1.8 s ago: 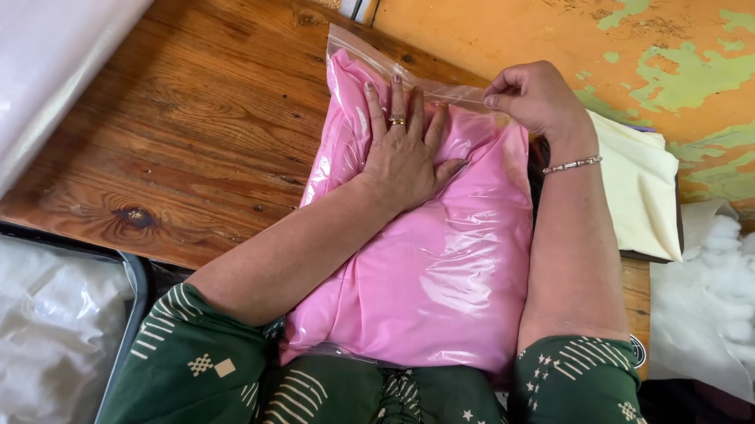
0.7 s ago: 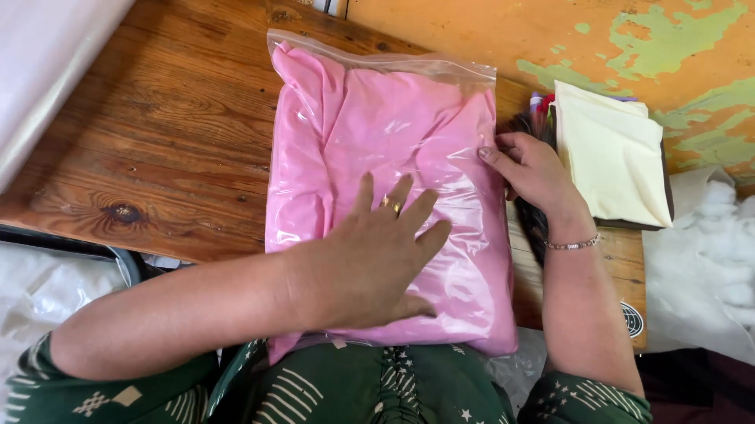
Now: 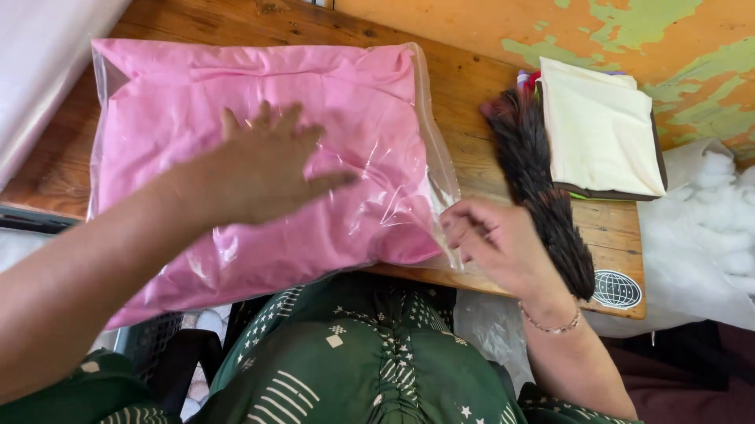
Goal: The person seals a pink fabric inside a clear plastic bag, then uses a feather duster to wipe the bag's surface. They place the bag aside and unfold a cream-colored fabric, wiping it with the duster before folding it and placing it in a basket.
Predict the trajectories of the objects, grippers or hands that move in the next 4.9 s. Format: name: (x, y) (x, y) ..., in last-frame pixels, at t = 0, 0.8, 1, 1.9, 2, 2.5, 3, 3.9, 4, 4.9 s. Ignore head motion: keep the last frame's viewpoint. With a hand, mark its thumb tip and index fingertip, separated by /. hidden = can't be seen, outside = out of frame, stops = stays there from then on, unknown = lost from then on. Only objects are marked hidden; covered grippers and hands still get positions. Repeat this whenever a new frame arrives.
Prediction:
clear zip bag with pink fabric: (269, 171) (295, 122) (299, 113) (299, 111) (298, 109) (296, 109) (292, 109) (289, 120) (288, 120) (292, 110)
left hand: (359, 174)/(332, 121) (422, 170)/(410, 100) (446, 173)/(454, 121) (434, 170)/(447, 123) (436, 173)/(451, 127) (441, 164)/(449, 123) (446, 163)/(443, 132) (441, 208)/(443, 139) (442, 209)/(443, 141) (418, 218)/(428, 144)
right hand: (447, 227)/(441, 225) (443, 209)/(440, 213) (450, 208)/(446, 214) (472, 176)/(451, 158) (500, 161)/(449, 148) (450, 135)/(426, 140) (424, 178)/(400, 170) (431, 254)/(454, 275) (446, 239)/(456, 244) (479, 115)/(482, 99)

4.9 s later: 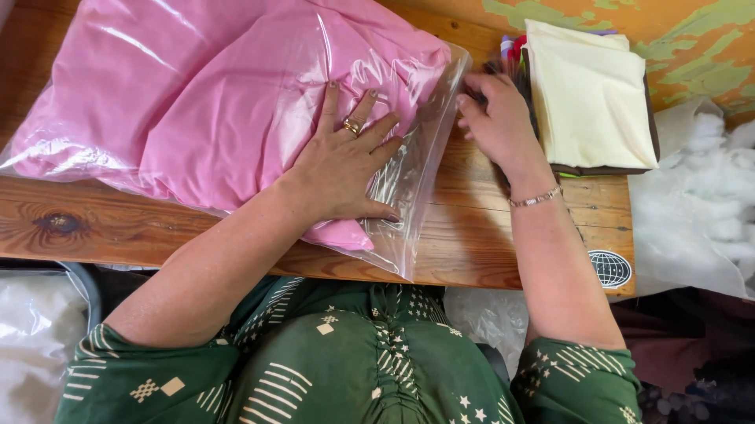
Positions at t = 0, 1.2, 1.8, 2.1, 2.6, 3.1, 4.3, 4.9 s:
left hand: (400, 220)/(406, 135) (398, 223)/(409, 139) (397, 229)/(409, 144) (396, 228)/(406, 145) (396, 228)/(405, 143) (395, 225)/(403, 142) (408, 217)/(403, 139) (409, 197)/(399, 137)
right hand: (460, 98)/(463, 78) (428, 154)/(427, 158) (428, 149)/(429, 156) (429, 150)/(432, 162) (423, 166)/(424, 179) (410, 181)/(417, 198) (410, 209)/(430, 226) (407, 222)/(431, 247)

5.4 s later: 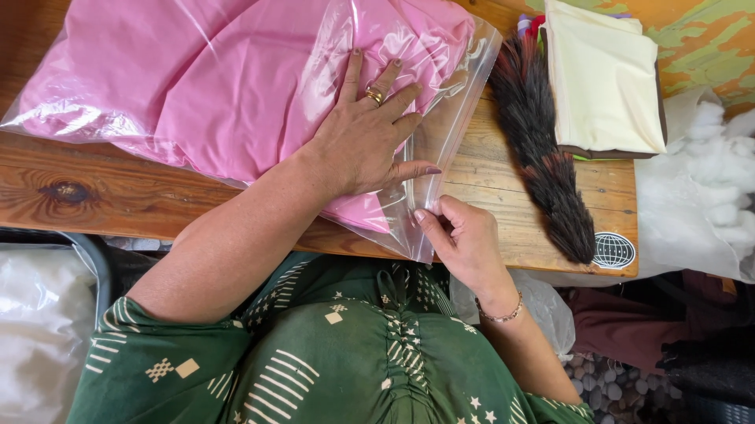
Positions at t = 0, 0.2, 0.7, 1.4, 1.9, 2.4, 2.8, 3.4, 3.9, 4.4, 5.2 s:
left hand: (438, 172)/(421, 113) (439, 166)/(420, 110) (437, 143)/(412, 93) (434, 146)/(411, 94) (420, 206)/(434, 111) (453, 229)/(448, 170) (446, 236)/(439, 171) (446, 238)/(430, 188) (444, 246)/(428, 187) (448, 238)/(430, 178) (447, 236)/(432, 178)
right hand: (419, 214)/(439, 234) (418, 224)/(440, 243) (424, 226)/(429, 247) (418, 238)/(446, 263) (421, 181)/(417, 141) (449, 124)/(452, 95) (434, 94)/(448, 65) (457, 59)/(473, 26) (424, 149)/(431, 124) (444, 87)/(439, 68) (439, 138)/(439, 123)

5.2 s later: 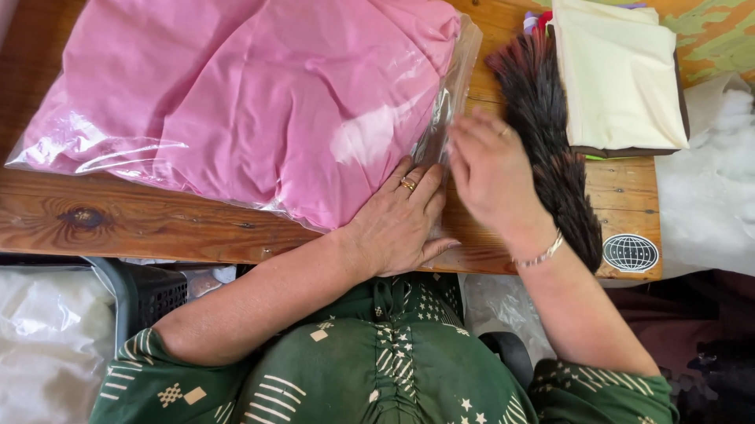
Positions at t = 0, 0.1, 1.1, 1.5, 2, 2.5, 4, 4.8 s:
left hand: (456, 247)/(439, 188) (460, 254)/(437, 193) (462, 256)/(433, 197) (463, 205)/(468, 184) (506, 122)/(458, 131) (488, 136)/(456, 103) (461, 162)/(467, 105) (440, 244)/(432, 184)
right hand: (445, 148)/(445, 132) (439, 177)/(438, 163) (453, 74)/(453, 54) (474, 62)/(470, 60) (437, 175)/(436, 160) (403, 274)/(408, 220) (448, 321)/(428, 293) (434, 161)/(435, 129)

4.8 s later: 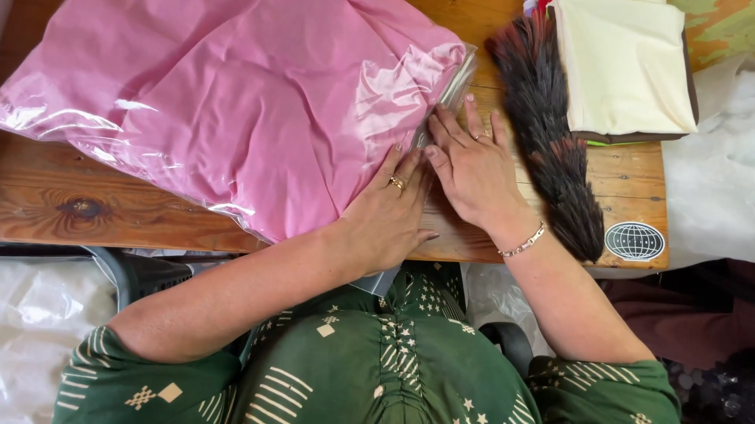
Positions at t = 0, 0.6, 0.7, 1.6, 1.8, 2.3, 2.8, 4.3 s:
clear zip bag with pink fabric: (245, 100) (236, 94) (254, 98) (330, 86) (302, 134) (355, 123) (347, 122) (385, 139)
dark feather duster: (550, 135) (550, 135) (550, 135) (550, 135) (550, 135) (550, 135) (552, 140) (379, 216)
left hand: (436, 234)/(427, 173) (430, 243)/(429, 202) (352, 165)/(340, 113) (442, 361)/(471, 269) (390, 236)/(397, 149) (285, 160)/(222, 80) (347, 187)/(328, 94) (355, 226)/(304, 115)
right hand: (428, 148)/(430, 117) (448, 66)/(458, 41) (449, 91)/(468, 111) outside (397, 15)/outside (440, 144)/(463, 70) (573, 188)/(580, 161) (443, 239)/(429, 210)

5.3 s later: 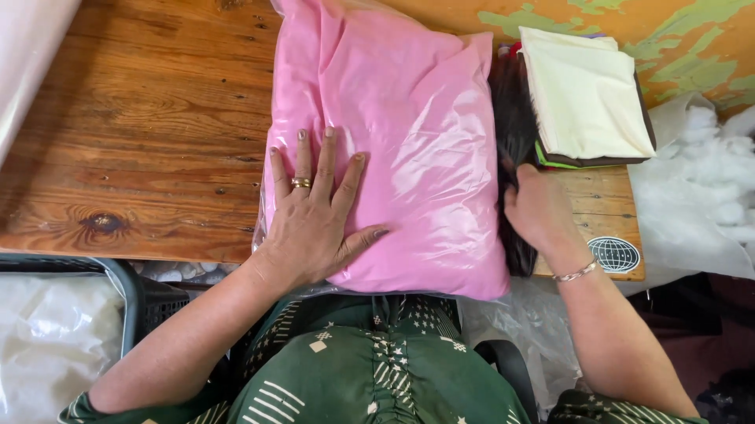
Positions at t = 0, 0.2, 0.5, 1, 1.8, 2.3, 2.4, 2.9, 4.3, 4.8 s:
clear zip bag with pink fabric: (383, 153) (387, 152) (386, 153) (390, 155) (383, 156) (386, 150) (384, 150) (385, 158) (353, 180) (352, 184)
dark feather duster: (514, 159) (511, 125) (350, 173) (449, 156) (408, 187) (404, 172) (374, 191) (507, 158) (437, 143) (493, 154)
left hand: (389, 232)/(363, 150) (395, 235)/(369, 158) (380, 245)/(358, 177) (369, 200)/(361, 144) (379, 224)/(358, 169) (382, 228)/(349, 186) (376, 225)/(343, 192) (348, 220)/(364, 191) (369, 199)/(340, 126) (307, 165)/(303, 110)
right hand: (509, 185)/(522, 187) (506, 155)/(523, 165) (381, 202)/(364, 165) (445, 216)/(449, 171) (440, 238)/(430, 194) (419, 226)/(412, 181) (398, 230)/(388, 185) (504, 164)/(502, 144) (460, 178)/(449, 142) (491, 158)/(515, 137)

